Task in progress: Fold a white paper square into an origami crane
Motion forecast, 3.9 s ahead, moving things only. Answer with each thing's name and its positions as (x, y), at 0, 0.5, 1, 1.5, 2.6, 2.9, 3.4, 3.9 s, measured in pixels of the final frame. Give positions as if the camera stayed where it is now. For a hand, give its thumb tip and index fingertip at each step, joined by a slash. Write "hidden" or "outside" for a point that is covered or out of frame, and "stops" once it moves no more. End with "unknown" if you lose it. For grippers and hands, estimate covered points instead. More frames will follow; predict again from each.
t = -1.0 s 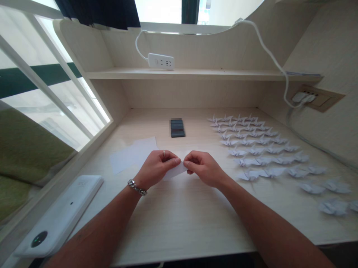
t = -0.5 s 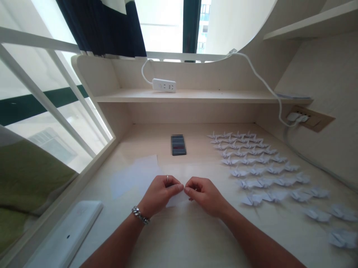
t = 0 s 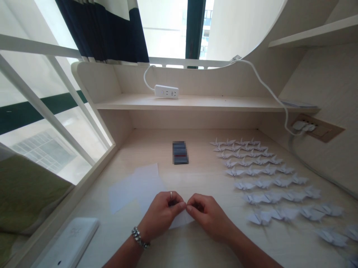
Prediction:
folded white origami paper: (181, 217) (182, 216) (182, 214) (179, 210) (179, 210) (177, 204) (181, 204) (183, 209)
left hand: (187, 203)/(184, 211) (186, 202)/(184, 210) (184, 199)/(183, 207) (182, 199)/(180, 205) (182, 199)/(181, 204) (180, 193)/(177, 199) (183, 197)/(181, 200) (187, 201)/(186, 204)
right hand: (187, 207)/(188, 214) (187, 206)/(188, 214) (188, 205)/(189, 212) (189, 205)/(190, 212) (190, 203)/(190, 209) (192, 201)/(193, 206) (196, 193)/(194, 200) (192, 204)/(190, 206)

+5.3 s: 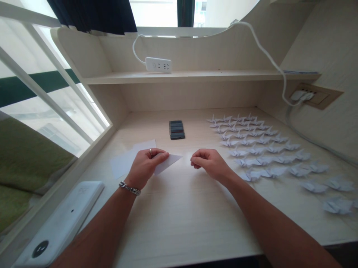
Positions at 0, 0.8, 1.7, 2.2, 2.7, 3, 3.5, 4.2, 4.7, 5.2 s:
folded white origami paper: (167, 162) (182, 178) (180, 171) (184, 161) (182, 168) (180, 170) stops
left hand: (171, 153)/(169, 157) (182, 166)/(182, 171) (182, 163)/(180, 167) (182, 164)/(181, 161) (181, 166)/(181, 164) (179, 163)/(180, 160) (182, 166)/(182, 164) (182, 161)/(180, 159) stops
right hand: (192, 159)/(191, 163) (188, 161)/(189, 164) (186, 164)/(187, 165) (187, 164)/(188, 164) (185, 162)/(186, 165) (187, 163)/(181, 159) (183, 166)/(180, 165) (181, 165)/(181, 163) stops

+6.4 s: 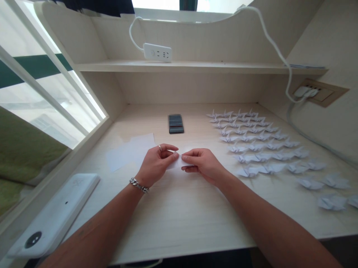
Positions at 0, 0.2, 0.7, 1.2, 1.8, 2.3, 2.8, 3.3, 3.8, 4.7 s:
right hand: (180, 157)/(182, 158) (180, 159)/(182, 160) (178, 156)/(181, 158) (177, 159)/(179, 160) (178, 157)/(179, 160) (183, 155)/(182, 158) (180, 157)/(181, 163) (178, 159)/(181, 164) (177, 159)/(180, 165) (179, 158)/(182, 167)

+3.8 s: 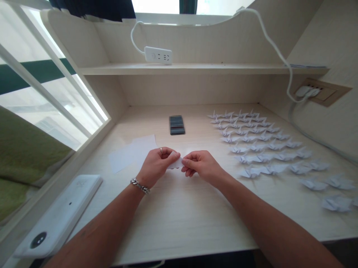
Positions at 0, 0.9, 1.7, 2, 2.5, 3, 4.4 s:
left hand: (182, 155)/(179, 158) (180, 153)/(175, 154) (183, 157)/(179, 158) (179, 154)/(173, 154) (181, 156)/(177, 157) (179, 154)/(173, 152) (183, 158)/(182, 161)
right hand: (178, 160)/(182, 166) (181, 159)/(184, 168) (181, 159)/(184, 166) (184, 155)/(185, 162) (182, 159)/(185, 169) (182, 162)/(184, 157) (185, 158)/(185, 164)

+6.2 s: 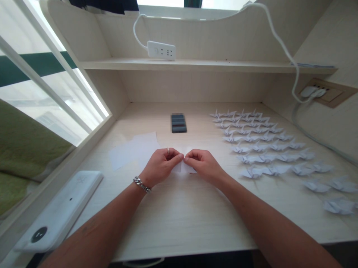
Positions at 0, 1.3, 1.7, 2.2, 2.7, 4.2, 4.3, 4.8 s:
folded white origami paper: (183, 166) (175, 154) (175, 154) (178, 156) (179, 161) (181, 166) stops
left hand: (184, 156)/(182, 163) (176, 145)/(174, 150) (176, 146)/(173, 150) (180, 150)/(176, 153) (182, 155)/(181, 158) (183, 157)/(183, 155) (182, 155)/(182, 154) (183, 159)/(183, 157)
right hand: (185, 160)/(186, 164) (188, 153)/(188, 157) (187, 155)/(188, 156) (190, 150)/(188, 159) (187, 156)/(188, 161) (185, 161)/(183, 154) (183, 168)/(181, 154) (187, 161)/(183, 156)

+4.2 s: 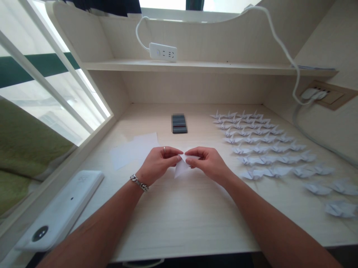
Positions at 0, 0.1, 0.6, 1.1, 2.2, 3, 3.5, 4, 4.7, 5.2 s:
right hand: (185, 161)/(184, 155) (184, 169)/(182, 154) (187, 161)/(183, 156) (184, 159)/(184, 161) (185, 160)/(185, 159) (183, 159)/(185, 158) (184, 159)/(185, 159) (183, 160)/(185, 160) (184, 162)/(187, 160) (186, 163)/(190, 161)

